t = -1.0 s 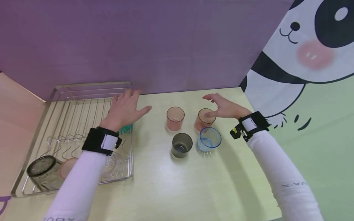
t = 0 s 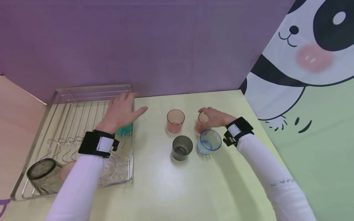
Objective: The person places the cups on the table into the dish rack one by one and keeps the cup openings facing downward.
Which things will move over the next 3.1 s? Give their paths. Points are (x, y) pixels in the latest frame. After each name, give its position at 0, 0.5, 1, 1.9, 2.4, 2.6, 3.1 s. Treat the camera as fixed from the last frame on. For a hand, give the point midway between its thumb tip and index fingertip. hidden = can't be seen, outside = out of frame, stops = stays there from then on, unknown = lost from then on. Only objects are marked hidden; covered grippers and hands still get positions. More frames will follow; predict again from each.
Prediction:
tall pink translucent cup: (202, 122) (203, 120) (208, 108) (206, 94) (199, 93) (196, 93) (188, 96)
left hand: (142, 101) (138, 95) (135, 90) (138, 88) (147, 88) (149, 89) (155, 94)
right hand: (200, 119) (202, 115) (209, 103) (211, 89) (206, 88) (203, 89) (196, 91)

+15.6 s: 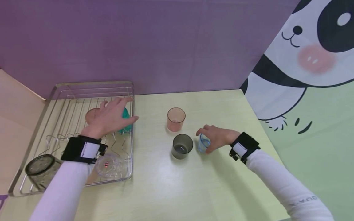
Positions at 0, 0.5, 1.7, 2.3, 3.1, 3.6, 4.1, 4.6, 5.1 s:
clear blue cup: (205, 142) (205, 142) (216, 115) (214, 107) (204, 102) (194, 103) (185, 107) (179, 108) (177, 108)
left hand: (136, 108) (134, 106) (124, 97) (132, 100) (146, 101) (157, 101) (167, 101) (170, 99) (172, 99)
right hand: (202, 144) (204, 143) (218, 112) (217, 104) (208, 99) (199, 100) (190, 105) (184, 107) (183, 107)

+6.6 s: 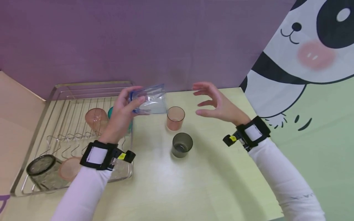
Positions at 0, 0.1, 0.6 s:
clear blue cup: (149, 101) (146, 99) (132, 94)
left hand: (142, 92) (140, 91) (126, 86)
right hand: (196, 98) (198, 98) (206, 97)

